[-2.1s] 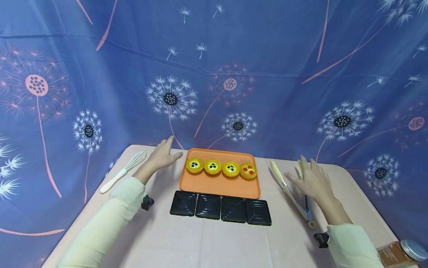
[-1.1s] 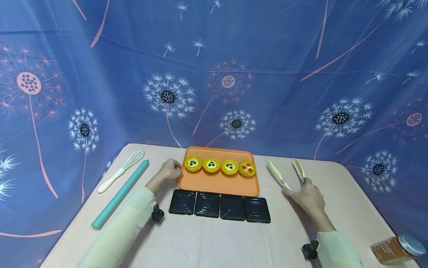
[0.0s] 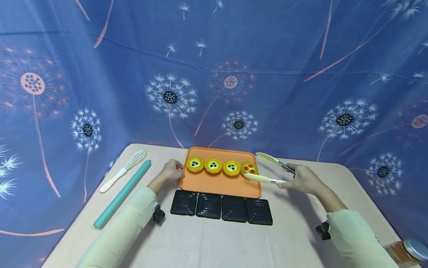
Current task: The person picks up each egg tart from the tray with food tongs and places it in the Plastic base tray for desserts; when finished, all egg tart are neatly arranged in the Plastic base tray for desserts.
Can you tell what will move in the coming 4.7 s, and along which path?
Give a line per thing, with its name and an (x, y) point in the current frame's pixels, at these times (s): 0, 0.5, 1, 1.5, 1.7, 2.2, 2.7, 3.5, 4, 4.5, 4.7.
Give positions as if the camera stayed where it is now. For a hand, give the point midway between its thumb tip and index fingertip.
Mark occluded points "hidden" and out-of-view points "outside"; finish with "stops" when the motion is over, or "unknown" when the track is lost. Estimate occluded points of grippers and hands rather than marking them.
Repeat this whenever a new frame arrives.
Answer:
cream-tipped food tongs: (284, 174) (277, 174) (280, 171) (285, 170) (288, 172) (296, 181) (301, 200) (295, 211) (296, 209) (295, 203) (293, 195)
egg tart with red berries: (249, 169) (249, 169) (251, 167) (254, 165) (256, 167) (261, 177) (265, 193) (261, 207) stops
right hand: (288, 177) (281, 174) (282, 173) (288, 171) (292, 173) (300, 184) (305, 201) (301, 214) (302, 212) (300, 205) (298, 197)

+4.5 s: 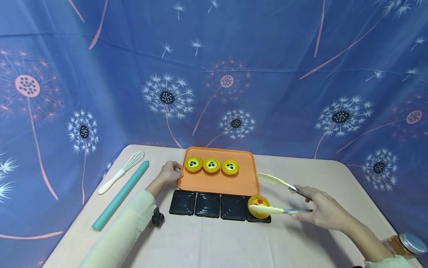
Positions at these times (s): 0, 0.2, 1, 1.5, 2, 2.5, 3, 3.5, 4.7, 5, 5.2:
cream-tipped food tongs: (292, 200) (290, 193) (263, 172) (255, 170) (254, 170) (257, 166) (261, 169) (264, 178) (265, 200) stops
egg tart with blueberries: (230, 167) (230, 167) (230, 167) (230, 167) (230, 167) (232, 163) (234, 167) (234, 177) (233, 201) stops
right hand: (298, 202) (295, 194) (268, 173) (260, 171) (258, 171) (262, 168) (266, 171) (268, 181) (269, 203) stops

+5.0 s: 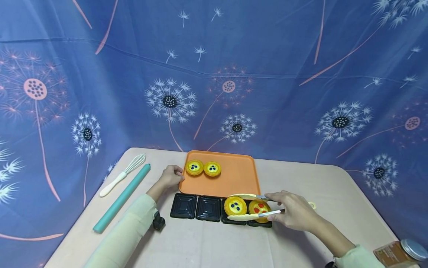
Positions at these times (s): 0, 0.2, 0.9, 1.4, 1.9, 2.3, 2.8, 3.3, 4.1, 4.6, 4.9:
cream-tipped food tongs: (267, 206) (266, 206) (267, 206) (267, 202) (262, 185) (247, 174) (238, 171) (236, 171) (238, 168) (241, 169) (243, 174)
right hand: (271, 210) (270, 210) (270, 209) (271, 204) (266, 187) (252, 176) (242, 172) (240, 172) (241, 170) (245, 171) (246, 177)

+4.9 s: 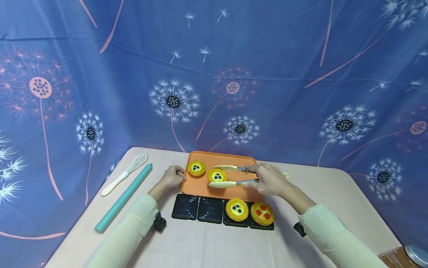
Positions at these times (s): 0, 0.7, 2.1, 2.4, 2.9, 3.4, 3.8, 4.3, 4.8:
cream-tipped food tongs: (245, 176) (242, 191) (240, 197) (240, 198) (240, 191) (234, 173) (227, 169) (221, 170) (220, 169)
egg tart with blueberries: (217, 176) (212, 196) (211, 206) stops
right hand: (248, 178) (245, 194) (243, 201) (242, 201) (245, 194) (239, 175) (231, 170) (224, 171) (224, 171)

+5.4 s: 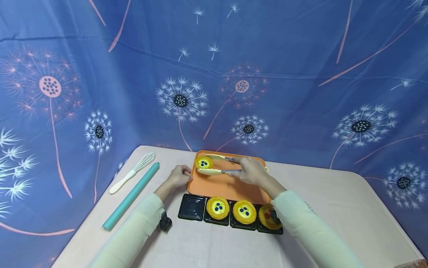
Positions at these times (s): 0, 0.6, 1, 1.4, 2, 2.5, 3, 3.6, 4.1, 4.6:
cream-tipped food tongs: (229, 166) (234, 168) (234, 174) (232, 184) (227, 191) (224, 194) (223, 194) (232, 189) (280, 185) (318, 193)
egg tart with blueberries: (204, 163) (205, 167) (203, 175) (198, 188) (194, 198) (194, 203) stops
right hand: (233, 168) (238, 170) (238, 177) (235, 187) (229, 194) (226, 198) (224, 197) (237, 191) (285, 186) (323, 197)

